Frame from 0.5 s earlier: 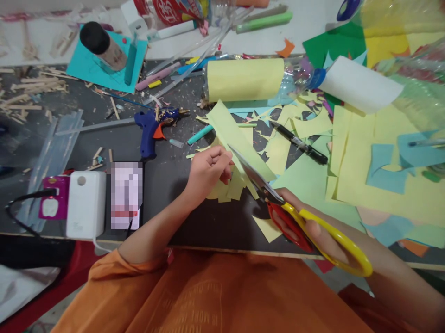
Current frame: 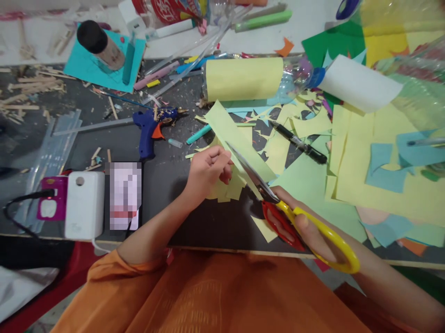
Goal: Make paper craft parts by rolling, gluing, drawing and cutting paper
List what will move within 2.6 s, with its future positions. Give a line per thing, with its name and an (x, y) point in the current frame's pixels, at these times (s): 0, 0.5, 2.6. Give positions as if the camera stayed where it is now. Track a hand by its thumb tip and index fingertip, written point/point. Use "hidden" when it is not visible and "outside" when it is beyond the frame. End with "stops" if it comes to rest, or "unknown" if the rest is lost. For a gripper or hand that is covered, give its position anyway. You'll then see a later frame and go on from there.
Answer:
left hand: (231, 153)/(227, 169) (231, 155)/(225, 169) (236, 161)/(226, 165)

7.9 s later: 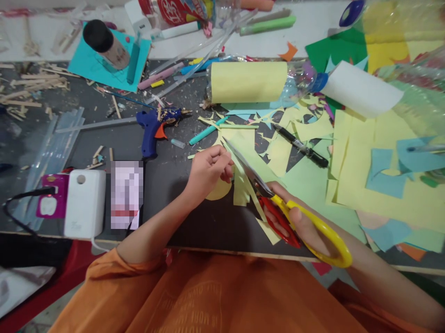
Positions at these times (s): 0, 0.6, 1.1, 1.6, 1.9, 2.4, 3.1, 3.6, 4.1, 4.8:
scissors with red and yellow handles: hidden (272, 196) (334, 152) (348, 151) stops
wide light green paper strip: (252, 161) (255, 163) (261, 179) (268, 185) (267, 185) (267, 184) (226, 122) (233, 130) (235, 134) (242, 139)
thin light green paper offcut: hidden hidden hidden (246, 183) (251, 172) (309, 110) (302, 109) stops
black marker pen: (300, 146) (300, 146) (300, 146) (300, 146) (300, 146) (300, 146) (300, 146) (309, 153) (298, 152) (309, 155)
left hand: (232, 156)/(228, 168) (232, 155)/(229, 168) (220, 150)/(216, 162) (236, 160)/(222, 164) (244, 164)/(233, 164) (236, 165)/(245, 153) (222, 129)/(221, 133) (232, 141)/(223, 140) (232, 143)/(223, 135) (236, 152)/(235, 137)

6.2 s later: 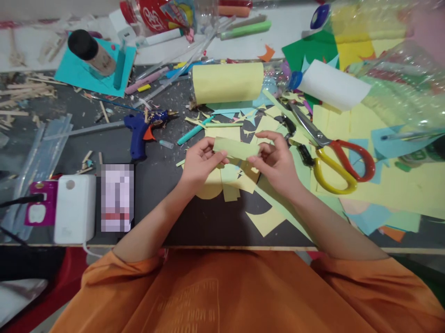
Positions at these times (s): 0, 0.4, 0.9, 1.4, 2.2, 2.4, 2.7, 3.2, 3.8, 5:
wide light green paper strip: (236, 149) (238, 150) (241, 151) (241, 149) (238, 148) (236, 148) (235, 147) (236, 148) (229, 171) (231, 166)
left hand: (236, 153)/(222, 152) (232, 148)/(222, 153) (229, 146)/(220, 149) (228, 146)/(221, 150) (223, 144)/(218, 147) (222, 144)/(218, 147) (221, 143)/(217, 146) (221, 143)/(218, 146) (224, 154)/(225, 155) (233, 199)/(237, 179)
right hand: (246, 160)/(252, 142) (249, 154)/(256, 142) (253, 152)/(258, 145) (255, 149)/(261, 141) (256, 151)/(264, 143) (259, 151)/(257, 159) (256, 151)/(252, 150) (255, 152)/(252, 138) (236, 175)/(236, 172) (244, 170)/(230, 167)

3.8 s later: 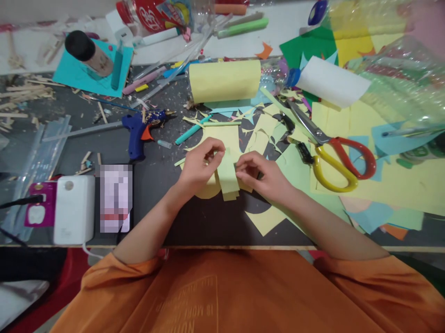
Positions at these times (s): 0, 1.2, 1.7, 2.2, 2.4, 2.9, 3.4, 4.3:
wide light green paper strip: (227, 170) (230, 165) (229, 166) (230, 168) (230, 164) (224, 155) (227, 158) (230, 166)
left hand: (223, 153)/(224, 154) (232, 199)/(236, 178) (233, 202)/(236, 180) (234, 203)/(236, 180) (234, 202)/(235, 180) (225, 186)/(224, 164) (226, 186)/(231, 173) (233, 193)/(232, 176)
right hand: (234, 174)/(235, 171) (242, 168)/(229, 166) (243, 166)/(228, 167) (225, 151)/(230, 153) (225, 154)/(229, 149) (222, 140)/(219, 139) (221, 144)/(222, 144) (309, 130)/(307, 128)

